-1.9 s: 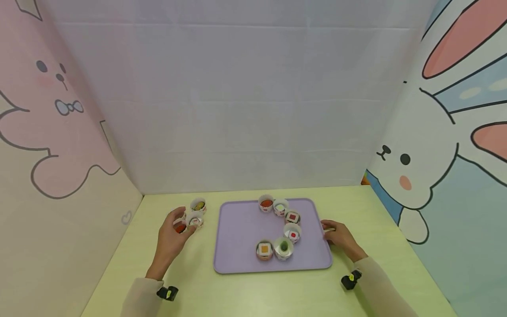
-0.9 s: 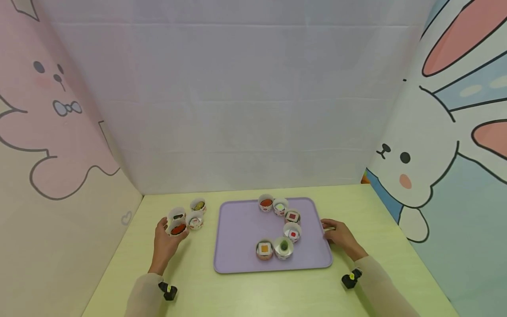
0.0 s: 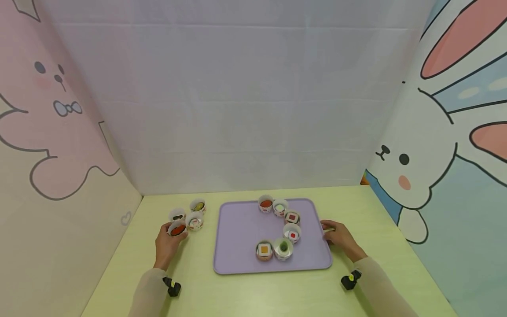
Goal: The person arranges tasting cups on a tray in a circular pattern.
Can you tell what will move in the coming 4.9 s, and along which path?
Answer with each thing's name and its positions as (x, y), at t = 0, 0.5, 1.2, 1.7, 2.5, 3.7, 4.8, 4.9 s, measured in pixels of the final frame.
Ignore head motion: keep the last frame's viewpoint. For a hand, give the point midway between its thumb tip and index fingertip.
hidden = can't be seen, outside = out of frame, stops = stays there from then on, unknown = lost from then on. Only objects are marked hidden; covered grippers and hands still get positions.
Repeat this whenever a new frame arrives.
white tasting cup with red topping: (177, 229) (175, 231) (180, 222) (198, 220) (228, 222) (248, 238) stops
left hand: (176, 228) (174, 229) (181, 218) (199, 218) (229, 220) (251, 237) stops

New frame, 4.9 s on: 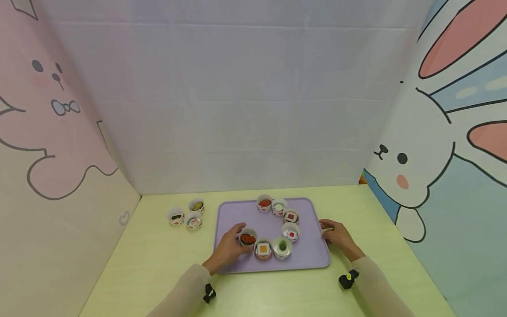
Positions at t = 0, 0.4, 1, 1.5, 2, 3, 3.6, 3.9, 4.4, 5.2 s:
white tasting cup with black-banded sushi: (177, 217) (177, 217) (177, 217) (177, 217) (177, 217) (177, 217) (176, 216) (176, 216) (170, 214) (167, 209)
left hand: (248, 236) (237, 226) (214, 209) (191, 198) (174, 197) (171, 213) (173, 214) (175, 214) (169, 211) (166, 206)

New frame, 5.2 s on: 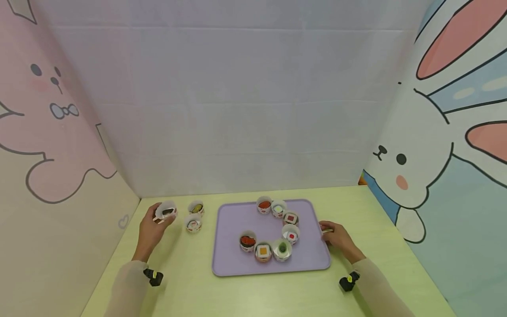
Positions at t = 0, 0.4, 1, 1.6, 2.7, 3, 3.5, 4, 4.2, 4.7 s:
white tasting cup with black-banded sushi: (166, 211) (173, 210) (193, 205) (214, 207) (235, 223) (237, 225) (241, 226) stops
left hand: (165, 209) (173, 209) (194, 204) (215, 207) (236, 223) (238, 224) (240, 225) (241, 229) (240, 230) (237, 228)

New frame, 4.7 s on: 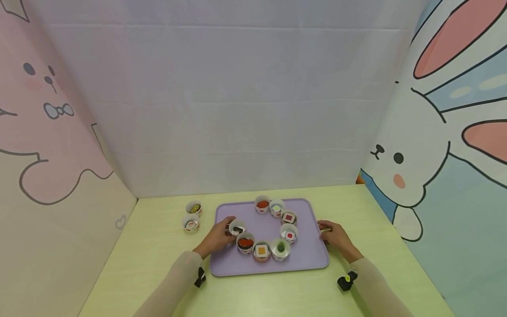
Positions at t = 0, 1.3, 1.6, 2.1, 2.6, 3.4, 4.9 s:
left hand: (235, 228) (216, 217) (207, 212) (191, 212) (183, 215) (190, 221) (194, 214)

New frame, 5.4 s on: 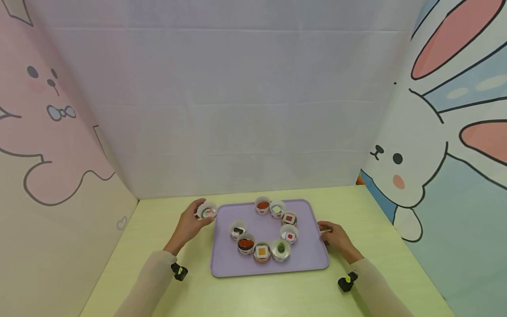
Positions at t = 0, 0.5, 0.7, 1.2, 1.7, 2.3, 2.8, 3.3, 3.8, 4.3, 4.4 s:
white tasting cup with white and pink sushi: (208, 211) (219, 206) (224, 205) (237, 208) (244, 209) (242, 213) (241, 215) stops
left hand: (208, 209) (220, 204) (226, 203) (240, 206) (245, 208) (243, 212) (242, 212) stops

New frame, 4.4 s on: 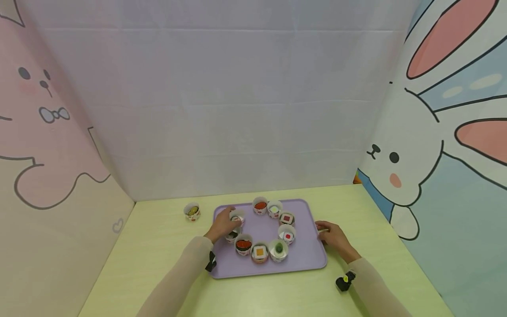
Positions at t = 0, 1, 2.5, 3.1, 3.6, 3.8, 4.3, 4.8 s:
left hand: (237, 215) (230, 213) (192, 193) (189, 200) (190, 208) (191, 209) (191, 210) (190, 204)

